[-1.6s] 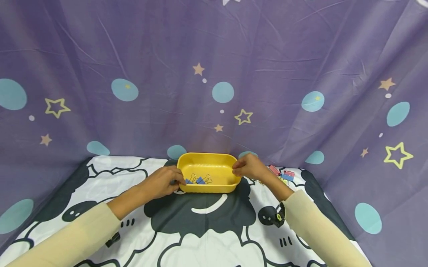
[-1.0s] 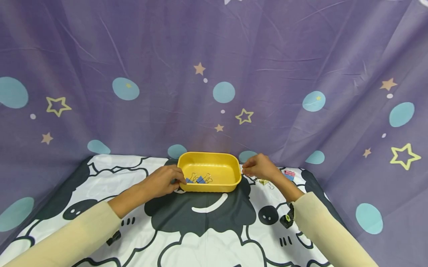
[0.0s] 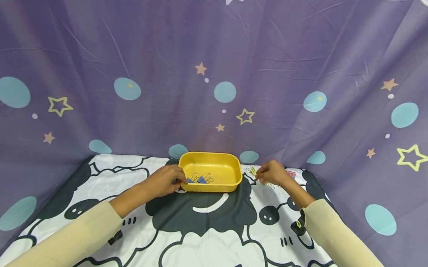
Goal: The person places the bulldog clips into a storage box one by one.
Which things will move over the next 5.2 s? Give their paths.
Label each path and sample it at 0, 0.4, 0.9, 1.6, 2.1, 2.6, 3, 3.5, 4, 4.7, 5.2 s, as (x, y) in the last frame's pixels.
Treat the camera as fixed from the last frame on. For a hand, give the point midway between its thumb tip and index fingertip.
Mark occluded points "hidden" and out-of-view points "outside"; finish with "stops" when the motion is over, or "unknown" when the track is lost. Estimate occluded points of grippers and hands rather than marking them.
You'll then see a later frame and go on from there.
yellow bulldog clip: (264, 182) (264, 182) (264, 182) (266, 180) (265, 182) (266, 183) (265, 181) (263, 177) (261, 173) (253, 169) (247, 166)
right hand: (251, 177) (258, 179) (265, 180) (268, 179) (268, 178) (268, 179) (268, 176) (266, 172) (264, 167) (257, 164) (252, 160)

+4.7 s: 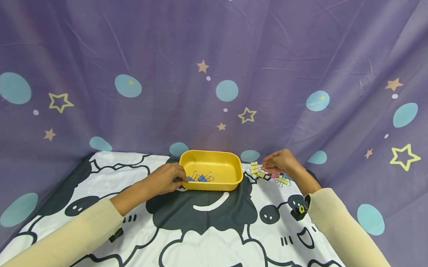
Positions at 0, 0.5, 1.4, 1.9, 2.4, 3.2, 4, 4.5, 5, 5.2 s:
yellow bulldog clip: (254, 168) (248, 165) (232, 163) (226, 171) (220, 174) (214, 179) stops
right hand: (258, 163) (253, 159) (236, 157) (229, 163) (221, 166) (214, 167) (222, 165) (229, 163) (237, 166) (240, 166)

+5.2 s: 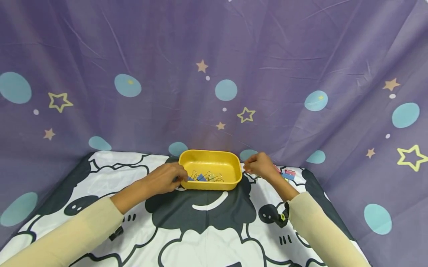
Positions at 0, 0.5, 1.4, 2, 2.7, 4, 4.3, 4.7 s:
right hand: (239, 166) (247, 166) (258, 168) (263, 169) (270, 172) (278, 179) stops

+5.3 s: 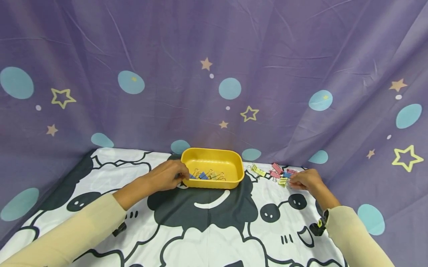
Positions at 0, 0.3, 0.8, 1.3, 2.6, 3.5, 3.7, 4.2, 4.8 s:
yellow bulldog clip: (283, 182) (284, 182) (285, 179) (282, 174) (264, 167) (252, 162) (250, 161) (244, 160) (239, 159)
right hand: (285, 180) (285, 179) (287, 176) (284, 170) (267, 162) (253, 158) (251, 156) (246, 155) (241, 154)

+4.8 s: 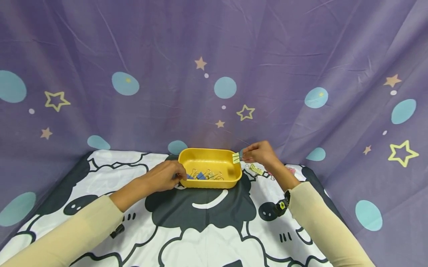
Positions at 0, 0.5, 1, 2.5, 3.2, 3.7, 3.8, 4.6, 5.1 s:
yellow bulldog clip: (236, 158) (232, 160) (229, 166) (223, 177) stops
right hand: (238, 153) (233, 156) (230, 161) (224, 166) (229, 163) (237, 162) (239, 164) (255, 166) (265, 170)

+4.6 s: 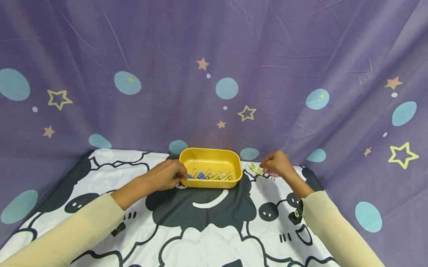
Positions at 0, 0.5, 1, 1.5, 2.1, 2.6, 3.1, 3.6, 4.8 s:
right hand: (256, 167) (265, 171) (278, 173) (284, 174) (285, 175) (286, 174) (289, 175) (287, 175) (284, 166)

